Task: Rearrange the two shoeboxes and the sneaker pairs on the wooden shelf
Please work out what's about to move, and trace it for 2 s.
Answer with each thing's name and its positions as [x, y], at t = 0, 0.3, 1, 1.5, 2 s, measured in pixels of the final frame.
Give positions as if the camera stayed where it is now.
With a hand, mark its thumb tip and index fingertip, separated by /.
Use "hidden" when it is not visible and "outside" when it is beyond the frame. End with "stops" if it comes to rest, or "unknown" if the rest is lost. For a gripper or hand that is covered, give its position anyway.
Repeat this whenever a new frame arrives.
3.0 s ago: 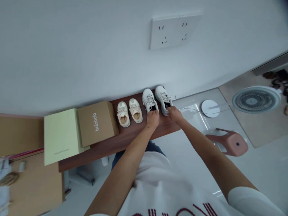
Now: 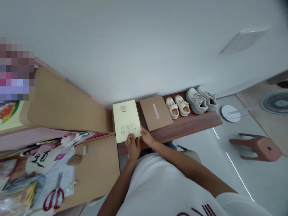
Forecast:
left hand: [138, 139]/[133, 133] [147, 131]/[145, 127] [170, 134]/[162, 123] [166, 131]/[163, 123] [179, 112]/[178, 114]
right hand: [138, 129]/[137, 126] [164, 120]/[165, 115] [167, 119]/[160, 123] [180, 117]/[180, 113] [189, 109]/[188, 110]

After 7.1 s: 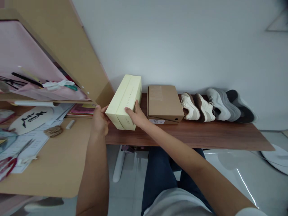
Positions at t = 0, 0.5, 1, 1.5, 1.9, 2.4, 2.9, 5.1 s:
pale yellow-green shoebox: [125, 102] [132, 102] [122, 103] [124, 105] stops
left hand: [99, 105]/[111, 105] [121, 115]/[123, 115] [100, 111]/[100, 110] [107, 113]/[105, 110] [109, 114]/[107, 110] [138, 111]/[132, 103] [144, 110]/[146, 109] [148, 108]/[146, 104]

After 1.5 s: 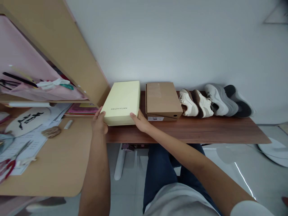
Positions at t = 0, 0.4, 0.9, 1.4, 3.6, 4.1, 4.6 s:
brown balabala shoebox: [163, 101] [163, 101] [163, 101] [161, 100] [161, 100] [158, 101] [156, 101]
left hand: [105, 111]/[103, 108] [107, 112]/[105, 109] [137, 108]/[130, 101] [143, 107]/[144, 106] [146, 105]/[144, 102] [146, 107]/[143, 102] [146, 110]/[142, 104]
right hand: [130, 113]/[133, 106] [131, 118]/[136, 111] [182, 107]/[180, 99] [175, 104]/[175, 99] [186, 105]/[177, 104] unknown

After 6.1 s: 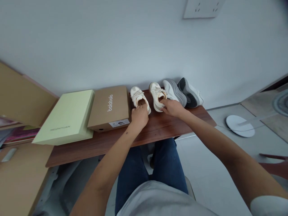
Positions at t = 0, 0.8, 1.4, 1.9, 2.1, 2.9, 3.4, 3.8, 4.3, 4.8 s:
small cream sneaker: [158, 97] [154, 100] stops
white-grey lace-up sneaker: [190, 93] [190, 93] [185, 89] [190, 93] [194, 90] [188, 91] [187, 91] [186, 92] [189, 92] [189, 94]
left hand: [147, 113]/[147, 110] [144, 114]/[145, 110] [168, 109]/[167, 101] [176, 107]/[172, 104] [177, 104]/[174, 101] [182, 107]/[181, 102] [183, 106]/[184, 101] [184, 105]/[183, 101] [195, 98]/[191, 87] [153, 130]/[155, 125]
right hand: [161, 110]/[160, 106] [157, 111]/[155, 107] [184, 97]/[184, 93] [196, 106]/[196, 102] [199, 102]/[200, 99] [195, 103]/[194, 98] [194, 103]/[192, 98] [193, 103]/[191, 98] [193, 92]/[190, 87] [169, 120]/[165, 118]

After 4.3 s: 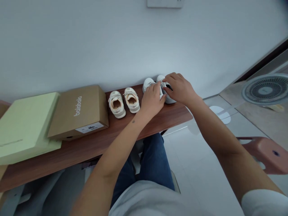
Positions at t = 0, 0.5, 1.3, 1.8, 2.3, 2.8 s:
brown balabala shoebox: [79, 112] [79, 112] [79, 113] [73, 109] [79, 112] [83, 111]
white-grey lace-up sneaker: [150, 87] [152, 94] stops
left hand: [166, 94]/[162, 83] [125, 133]/[128, 127] [41, 137]/[53, 130] [86, 129]/[65, 116] [98, 127]/[91, 119] [122, 110]/[122, 107]
right hand: [164, 88]/[162, 82] [142, 120]/[139, 118] [88, 118]/[97, 108] [99, 113]/[86, 120] [124, 112]/[125, 108] [137, 105]/[140, 105]

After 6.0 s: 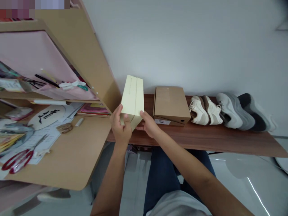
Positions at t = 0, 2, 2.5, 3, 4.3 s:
right hand: [143, 110]/[138, 108] [137, 117]/[146, 110] [139, 113]/[147, 108] [139, 114]/[146, 107] [131, 110]/[143, 98]

